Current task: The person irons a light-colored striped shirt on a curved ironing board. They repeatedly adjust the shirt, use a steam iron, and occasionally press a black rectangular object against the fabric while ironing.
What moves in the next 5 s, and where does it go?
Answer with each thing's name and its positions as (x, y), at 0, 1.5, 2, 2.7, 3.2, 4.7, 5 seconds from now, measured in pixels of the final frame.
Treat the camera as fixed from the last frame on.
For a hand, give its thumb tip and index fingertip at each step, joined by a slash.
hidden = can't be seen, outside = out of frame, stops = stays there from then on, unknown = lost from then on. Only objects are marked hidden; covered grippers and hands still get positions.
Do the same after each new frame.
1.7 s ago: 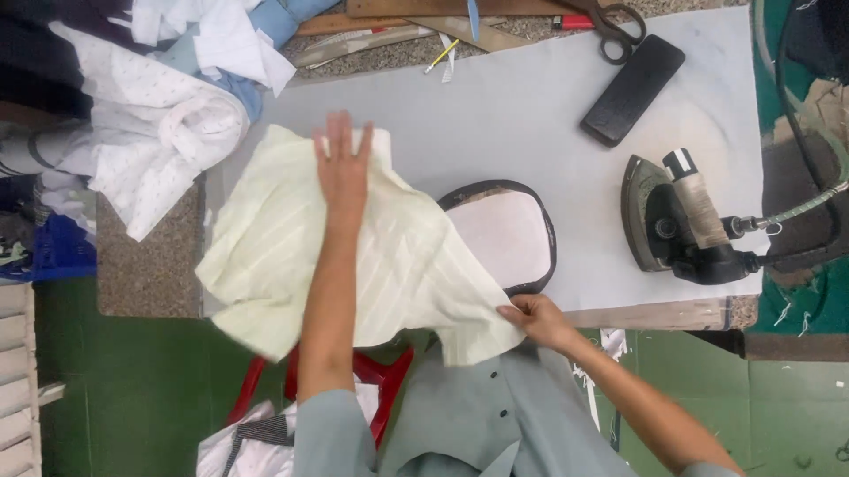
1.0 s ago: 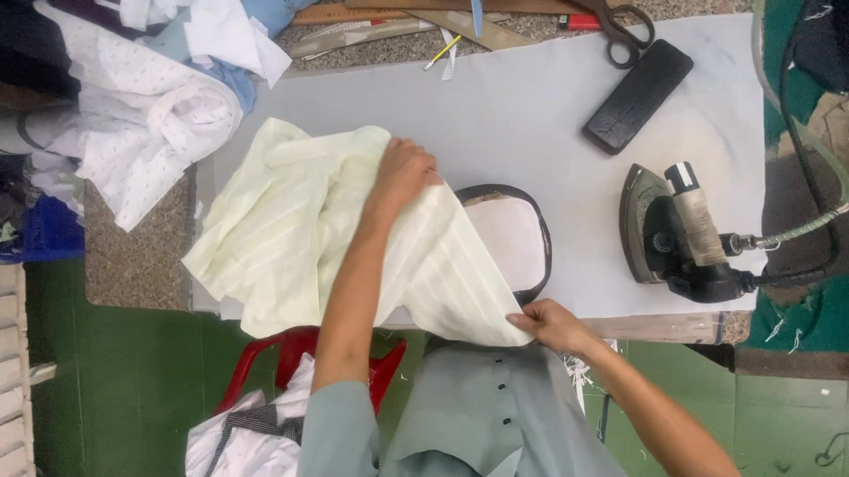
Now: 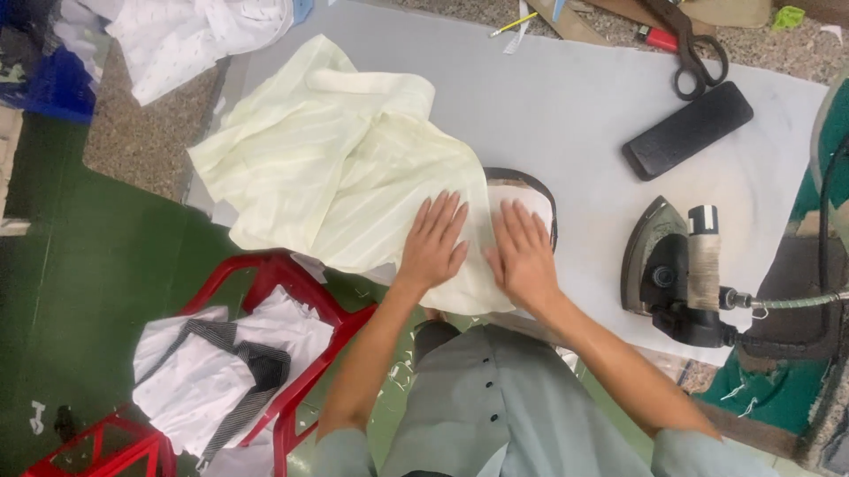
pale yellow striped shirt: (352, 172) (354, 184) (354, 184) (354, 184) (354, 184) (352, 181) (390, 152)
steam iron: (679, 276) (704, 264) (621, 211) (501, 207) (539, 197) (687, 260) (687, 260)
black rectangular pressing block: (687, 130) (556, 160) (448, 254) (481, 294) (479, 292) (625, 158) (625, 158)
left hand: (470, 241)/(471, 206) (537, 213)/(527, 174) (460, 279)/(439, 249) (493, 315)/(482, 293) (491, 310)/(483, 284) (451, 140)/(447, 139) (493, 57)/(486, 44)
right hand: (486, 244)/(493, 212) (704, 270)/(722, 231) (615, 211)/(626, 177) (464, 217)/(484, 195) (507, 193)/(531, 177) (507, 313)/(511, 321) (540, 259)/(542, 272)

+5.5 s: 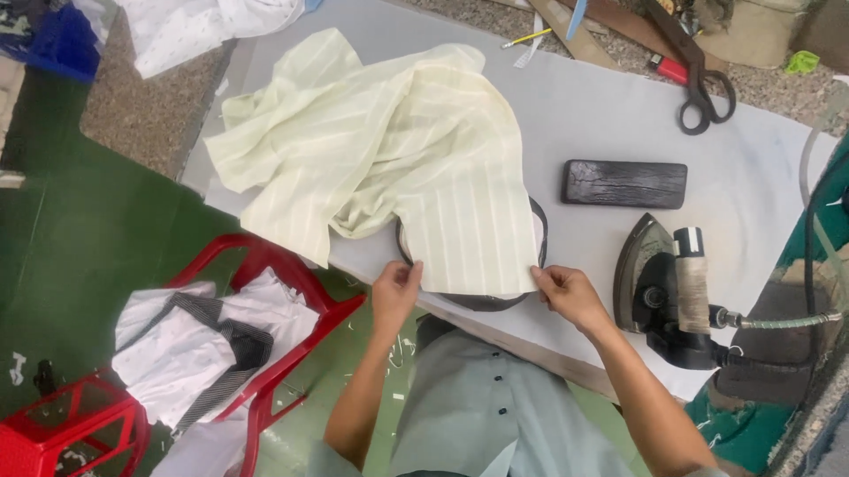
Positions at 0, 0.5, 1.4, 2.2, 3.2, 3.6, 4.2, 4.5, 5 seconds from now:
steam iron: (670, 291) (670, 291) (666, 288) (505, 223) (472, 229) (495, 217) (607, 263) (641, 314) (666, 273)
black rectangular pressing block: (624, 184) (624, 184) (634, 175) (474, 300) (482, 304) (479, 306) (483, 211) (626, 206) (675, 190)
left hand: (420, 262)/(410, 268) (423, 281)/(410, 278) (627, 205)/(653, 167) (484, 323)/(477, 297) (492, 330)/(484, 308) (492, 330)/(485, 307) (492, 242)/(493, 212) (614, 232)/(634, 205) (391, 243)/(395, 240)
right hand: (535, 269)/(534, 290) (538, 282)/(552, 273) (670, 284)/(704, 270) (478, 234)/(486, 201) (442, 264)/(449, 237) (460, 230)/(476, 205) (600, 260)/(619, 239) (638, 308)/(668, 301) (632, 222)/(666, 208)

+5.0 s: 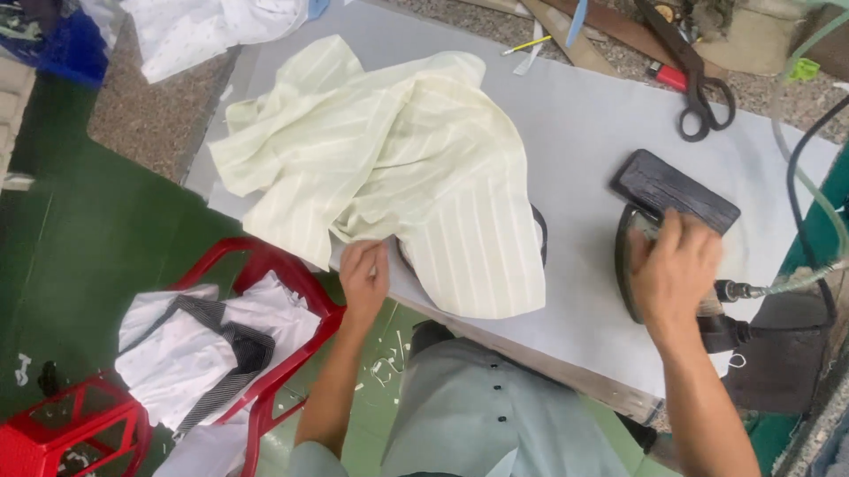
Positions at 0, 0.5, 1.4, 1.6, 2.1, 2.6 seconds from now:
steam iron: (663, 278) (671, 281) (664, 277) (661, 281) (489, 258) (475, 250)
left hand: (388, 246)/(392, 243) (385, 188)/(387, 208) (426, 278)/(401, 246) (416, 280)/(395, 249) (409, 291)/(400, 260) (449, 307)/(405, 268)
right hand: (628, 227)/(663, 213) (505, 144)/(512, 152) (663, 257)/(689, 247) (653, 269)/(670, 257) (449, 280)/(466, 258) (433, 261)/(454, 247)

